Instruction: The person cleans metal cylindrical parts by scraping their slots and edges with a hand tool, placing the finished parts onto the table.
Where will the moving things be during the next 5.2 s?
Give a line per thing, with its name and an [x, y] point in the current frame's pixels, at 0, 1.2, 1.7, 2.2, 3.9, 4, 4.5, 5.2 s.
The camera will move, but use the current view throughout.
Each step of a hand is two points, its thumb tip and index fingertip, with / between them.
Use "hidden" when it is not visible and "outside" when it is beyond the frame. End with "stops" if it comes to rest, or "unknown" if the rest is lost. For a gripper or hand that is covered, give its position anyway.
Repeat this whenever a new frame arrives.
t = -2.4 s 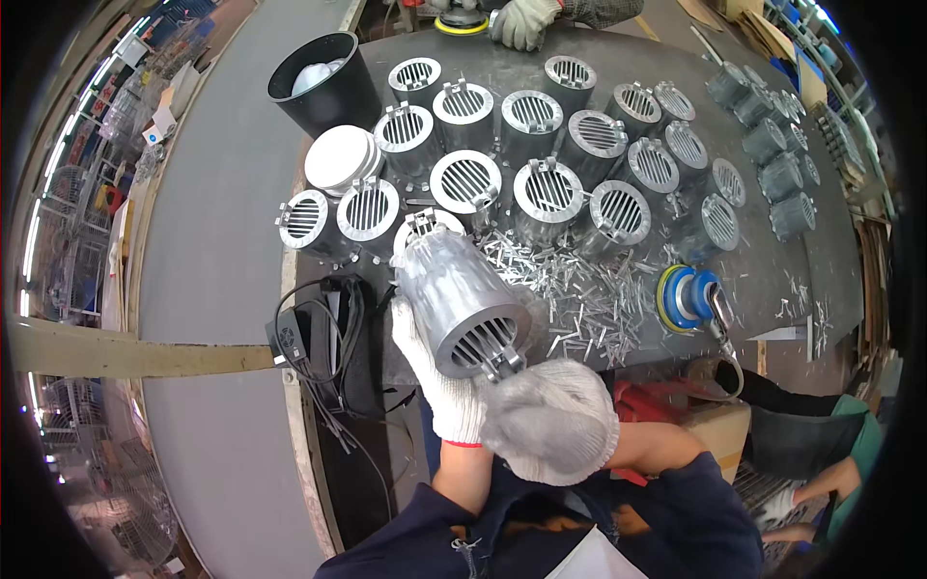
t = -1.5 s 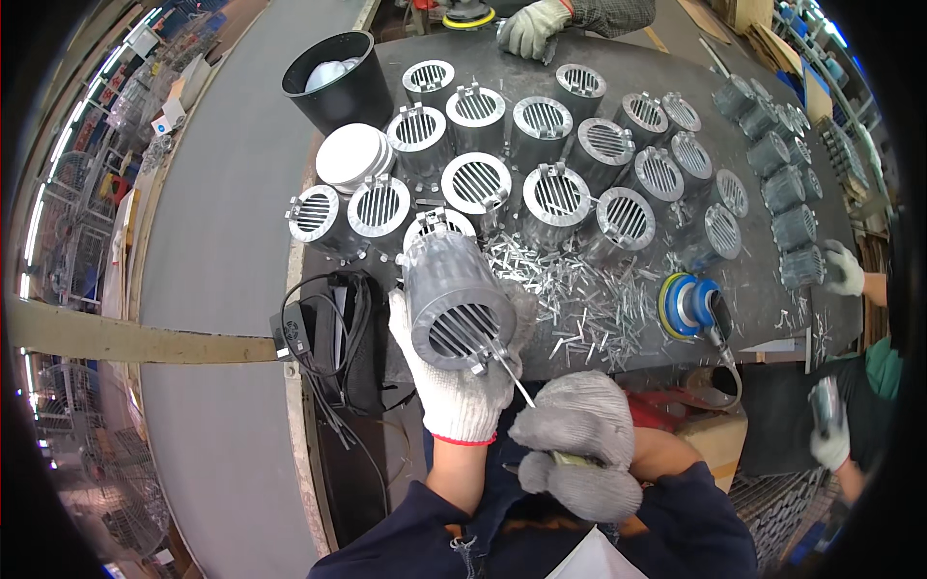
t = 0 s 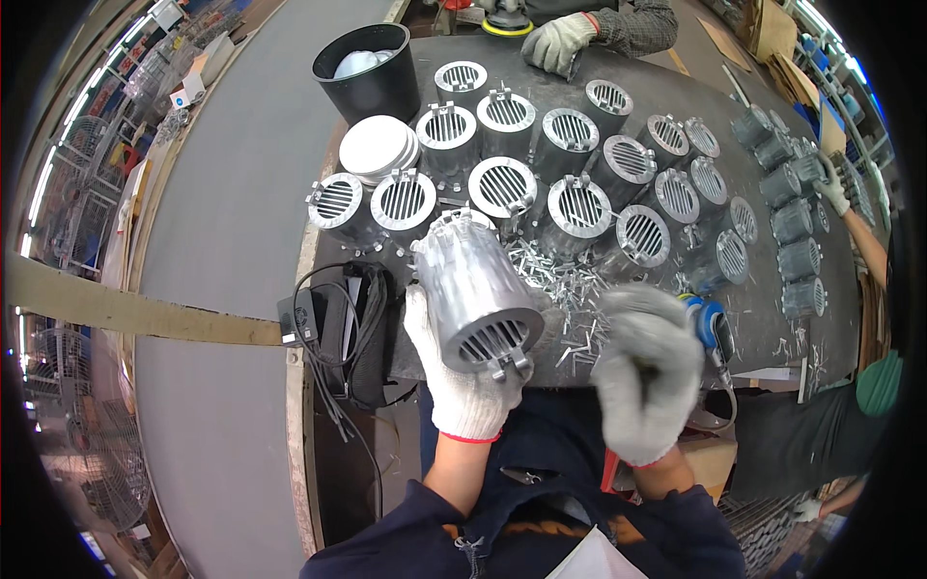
slotted metal cylinder: [477, 295] [521, 292] [518, 302] [528, 302] [535, 303] [537, 301] [567, 163] [495, 113]
yellow-handled scraping tool: [637, 362] [677, 325] [690, 362] [653, 444] [619, 333] [608, 340] [649, 184] hidden
left hand: [405, 295]/[475, 274] [446, 284]/[518, 276] [448, 276]/[516, 278] [461, 287]/[521, 282] [482, 282]/[518, 269] [485, 282]/[522, 268] [530, 299]/[558, 274] [568, 327]/[563, 307]
right hand: [597, 369]/[623, 327] [690, 316]/[682, 272] [725, 375]/[736, 308] [684, 462]/[644, 444] [594, 329]/[594, 289] [562, 350]/[586, 283] [571, 216]/[637, 109] [498, 196]/[522, 76]

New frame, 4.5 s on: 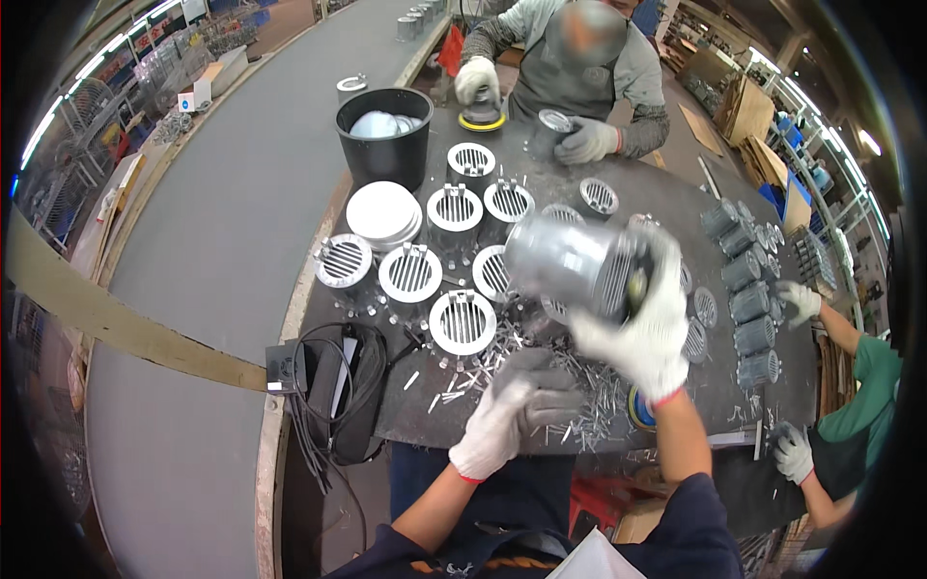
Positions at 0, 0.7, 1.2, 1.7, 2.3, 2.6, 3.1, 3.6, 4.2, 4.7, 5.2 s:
slotted metal cylinder: [572, 263] [527, 216] [530, 229] [549, 155] [541, 180] stops
slotted metal cylinder: [758, 368] [758, 368] [758, 368] [758, 368] [758, 368] [752, 371] [762, 351] [554, 339] [499, 367] [488, 371] [486, 370]
yellow-handled scraping tool: [637, 287] hidden hidden hidden hidden hidden hidden [637, 383] [696, 407] [633, 416] [601, 442]
left hand: [524, 376]/[543, 354] [543, 401]/[538, 383] [542, 400]/[535, 380] [539, 401]/[534, 382] [523, 398]/[516, 381] [524, 395]/[513, 380] [545, 397]/[543, 384] [496, 344]/[542, 314] [482, 363]/[529, 337] [468, 391]/[511, 363] [423, 391]/[513, 339]
right hand: [570, 309]/[635, 223] [514, 288]/[559, 192] [523, 297]/[563, 200] [538, 173]/[569, 141] [731, 275]/[748, 278] [755, 354]/[778, 357] [753, 363]/[783, 346] [608, 397]/[643, 341] [755, 391]/[728, 351] [670, 430]/[684, 374] [558, 480]/[554, 434]

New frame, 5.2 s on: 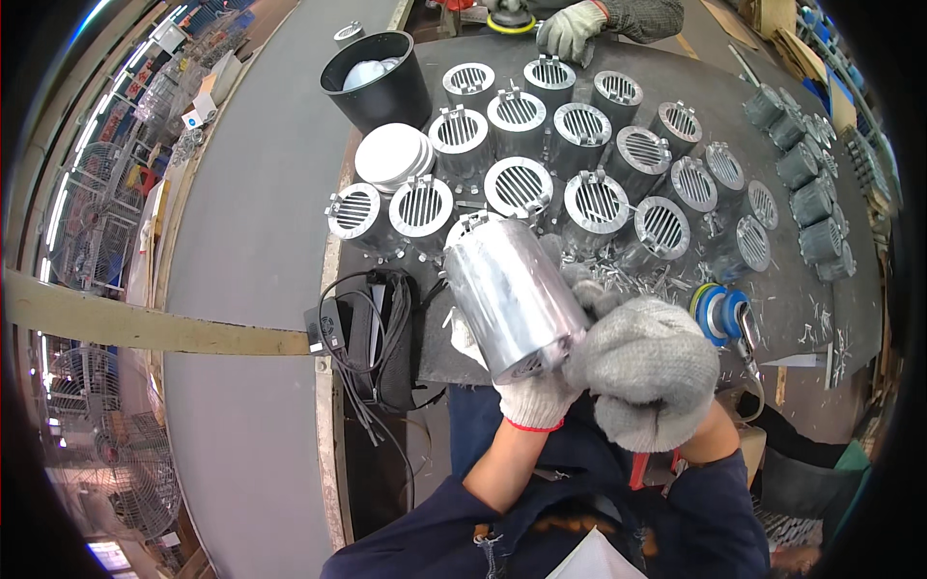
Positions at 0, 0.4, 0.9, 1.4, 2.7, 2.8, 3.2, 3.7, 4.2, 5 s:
slotted metal cylinder: [514, 297] [528, 296] [526, 296] [519, 284] [514, 282] [514, 282] [523, 290] [536, 295] [546, 295] [546, 288]
yellow-handled scraping tool: [630, 379] [686, 409] [683, 390] hidden [671, 325] [654, 317] [592, 255] [705, 242] [743, 312] [620, 337]
left hand: [447, 328]/[538, 258] [479, 300]/[563, 255] [497, 312]/[538, 269] [446, 309]/[481, 261] [436, 294]/[517, 268] [437, 290]/[518, 261] [460, 298]/[522, 264] [464, 294]/[523, 280] [478, 291]/[538, 262] [485, 293]/[529, 257]
right hand: [583, 424]/[565, 371] [704, 466]/[742, 380] [729, 451]/[739, 360] [531, 365]/[563, 236] [686, 351]/[716, 258] [644, 353]/[676, 264] [549, 291]/[547, 250] [631, 249]/[664, 184] [779, 309]/[789, 231] [564, 382]/[588, 271]

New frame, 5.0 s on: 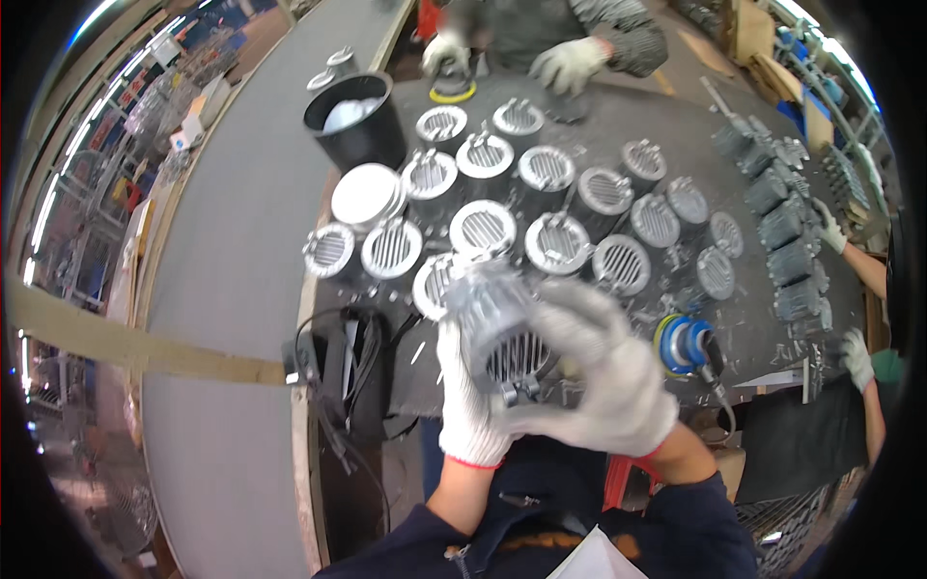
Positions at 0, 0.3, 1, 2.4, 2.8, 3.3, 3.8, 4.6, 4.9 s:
slotted metal cylinder: [500, 327] [516, 308] [577, 141] stops
slotted metal cylinder: [798, 301] [798, 301] [798, 301] hidden [546, 294] [478, 331] [477, 336] [457, 329] [452, 325]
yellow-handled scraping tool: [571, 371] [571, 349] hidden hidden hidden [643, 350] [660, 373] [529, 375] [514, 375]
left hand: [447, 332]/[490, 297] [494, 331]/[524, 297] [573, 357]/[572, 340] [602, 360]/[613, 336] [486, 292]/[559, 260] [438, 318]/[501, 290] [455, 348]/[489, 317] [453, 364]/[488, 329] [442, 359]/[479, 328]
right hand: [521, 412]/[537, 312] [524, 365]/[559, 266] [559, 145]/[577, 125] unknown

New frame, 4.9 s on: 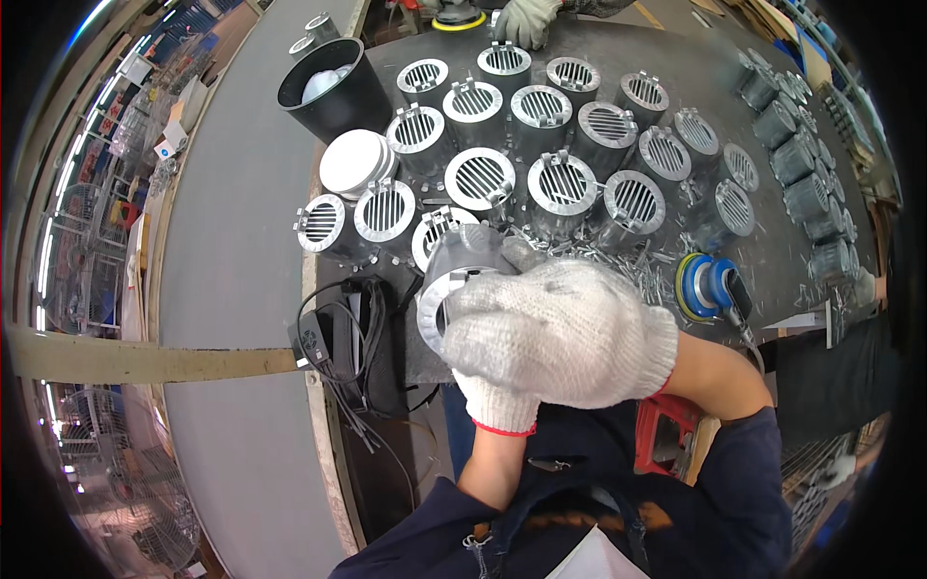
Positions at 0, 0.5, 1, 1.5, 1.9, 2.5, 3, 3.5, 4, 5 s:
slotted metal cylinder: [461, 284] [452, 294] [455, 290] [447, 287] [455, 297] [458, 278] [487, 299] [467, 301] [471, 297] [485, 285]
yellow-handled scraping tool: [529, 333] [557, 340] [513, 353] [505, 325] [575, 359] [504, 329] [586, 439] [599, 416] [591, 394] [514, 353]
left hand: [453, 321]/[488, 284] [448, 336]/[477, 302] [450, 336]/[477, 302] [443, 333]/[471, 295] [440, 332]/[472, 294] [436, 332]/[484, 289] [402, 317]/[498, 240] [416, 315]/[492, 248] [430, 316]/[478, 266] [449, 326]/[481, 289]
right hand: [506, 369]/[453, 336] [571, 385]/[545, 318] [472, 377]/[436, 343] [494, 367]/[453, 331] [501, 370]/[487, 333] [491, 373]/[449, 339] [544, 458]/[567, 457] [567, 454]/[556, 415] [577, 426]/[554, 385] [505, 397]/[464, 361]

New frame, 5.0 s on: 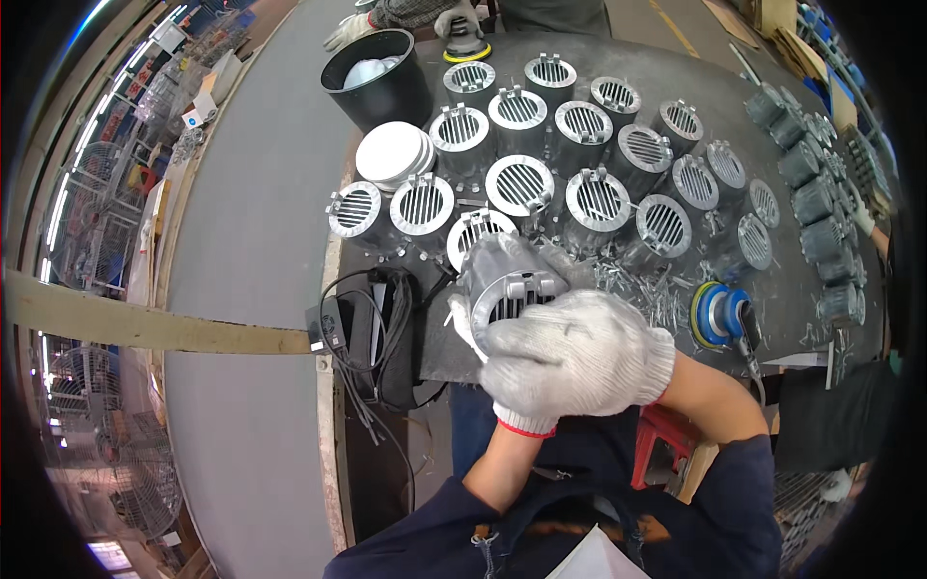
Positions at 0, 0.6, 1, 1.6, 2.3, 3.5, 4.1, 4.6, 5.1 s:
slotted metal cylinder: [511, 289] [484, 299] [487, 299] [484, 295] [486, 297] [509, 300] [513, 273] [531, 287] [531, 289]
yellow-handled scraping tool: [543, 358] [716, 345] [637, 380] [599, 366] [581, 382] [633, 362] [605, 327] [701, 311] [695, 312]
left hand: [472, 326]/[507, 294] [455, 297]/[495, 256] [459, 312]/[494, 275] [468, 328]/[493, 302] [442, 317]/[481, 282] [429, 310]/[541, 251] [409, 300]/[476, 251] [449, 289]/[538, 255] [457, 286]/[531, 280]
right hand: [529, 400]/[495, 361] [706, 374]/[740, 304] [603, 412]/[604, 372] [581, 398]/[546, 337] [569, 413]/[529, 362] [577, 374]/[575, 331] [564, 328]/[573, 255] [717, 309]/[729, 237] [707, 337]/[785, 250]

